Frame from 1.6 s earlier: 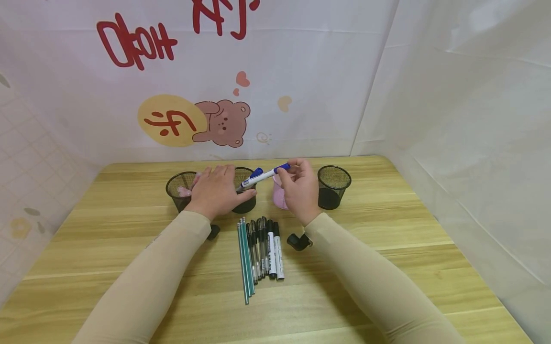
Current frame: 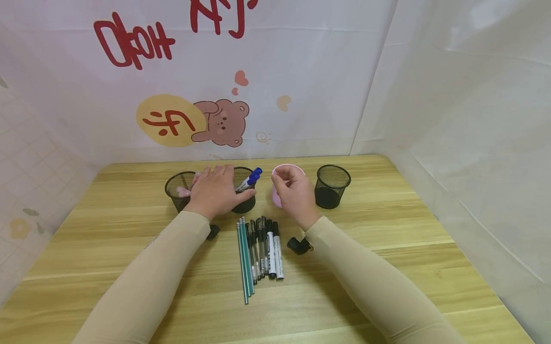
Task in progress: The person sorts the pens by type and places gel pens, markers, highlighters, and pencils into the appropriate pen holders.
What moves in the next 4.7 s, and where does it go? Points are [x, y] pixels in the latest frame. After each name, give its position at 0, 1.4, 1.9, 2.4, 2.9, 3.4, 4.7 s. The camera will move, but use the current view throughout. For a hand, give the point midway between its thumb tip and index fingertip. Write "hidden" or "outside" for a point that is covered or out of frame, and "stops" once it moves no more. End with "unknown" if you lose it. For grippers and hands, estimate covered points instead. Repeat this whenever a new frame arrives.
right hand: [273, 174] [273, 228] [273, 232] [274, 232] [276, 236] stops

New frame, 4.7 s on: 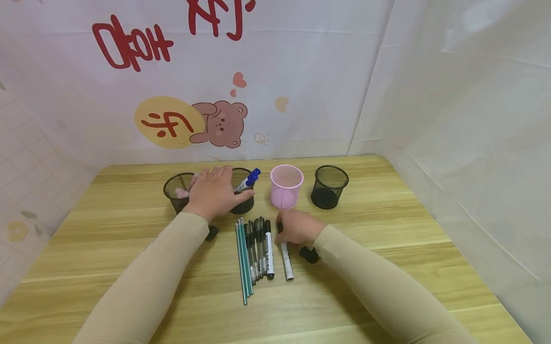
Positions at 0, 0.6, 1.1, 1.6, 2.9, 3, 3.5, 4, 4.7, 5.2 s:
white marker with black cap: [285, 251] [285, 247] [282, 237] [278, 227] [272, 195] [272, 191] [275, 177] [272, 168] [264, 173] [262, 174]
right hand: [277, 237] [278, 229] [277, 220] [275, 209] [282, 176] [283, 173] [290, 162] [287, 156] [278, 161] [276, 163]

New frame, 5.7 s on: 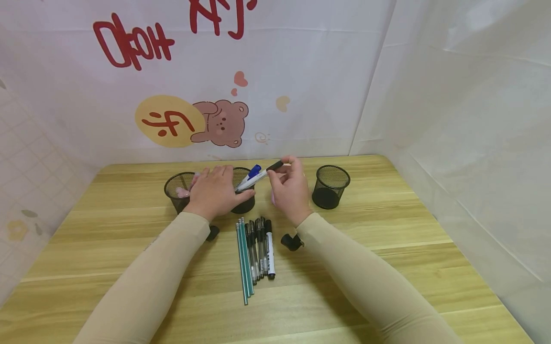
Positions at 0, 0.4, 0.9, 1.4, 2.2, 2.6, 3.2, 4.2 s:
white marker with black cap: [260, 176] [256, 179] [244, 189] stops
right hand: [274, 166] [271, 168] [269, 173] [263, 182] [265, 221] [266, 226] [266, 230] [267, 233]

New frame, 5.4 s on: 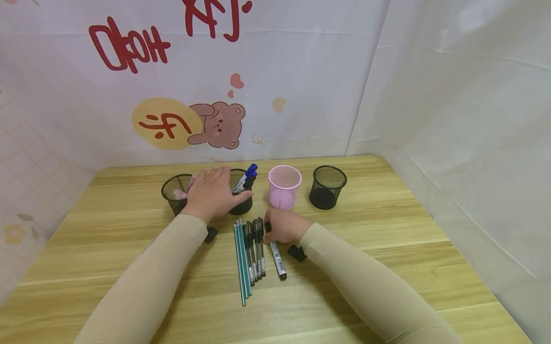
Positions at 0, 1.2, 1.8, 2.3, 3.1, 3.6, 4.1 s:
white marker with black cap and black end: [275, 251] [278, 244] [276, 236] [273, 224] [268, 205] [271, 185] [270, 173]
right hand: [265, 234] [268, 226] [268, 217] [268, 206] [271, 187] [282, 170] [284, 161]

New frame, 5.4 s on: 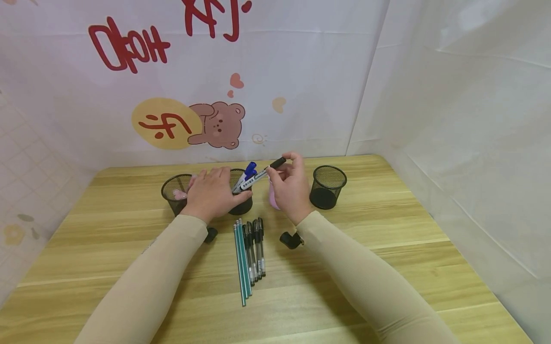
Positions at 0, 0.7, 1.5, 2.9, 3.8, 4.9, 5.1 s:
white marker with black cap and black end: [262, 174] [257, 176] [253, 179] [242, 185] [242, 191] stops
right hand: [274, 162] [269, 164] [264, 168] [255, 179] [258, 182] [282, 168] unknown

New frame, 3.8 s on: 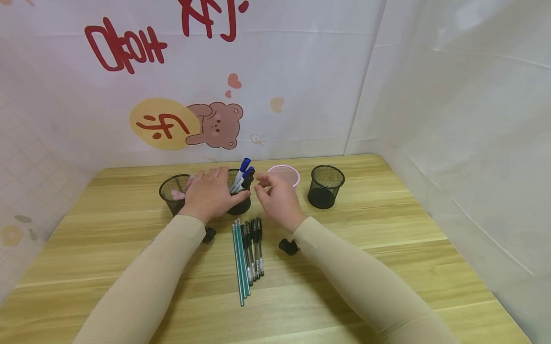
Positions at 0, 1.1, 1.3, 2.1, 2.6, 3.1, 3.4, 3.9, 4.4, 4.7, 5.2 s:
left hand: [237, 182] [238, 182] [238, 182] [240, 180] [240, 176] [240, 182] [235, 206] [232, 229] [234, 236] stops
right hand: [256, 182] [280, 168] unknown

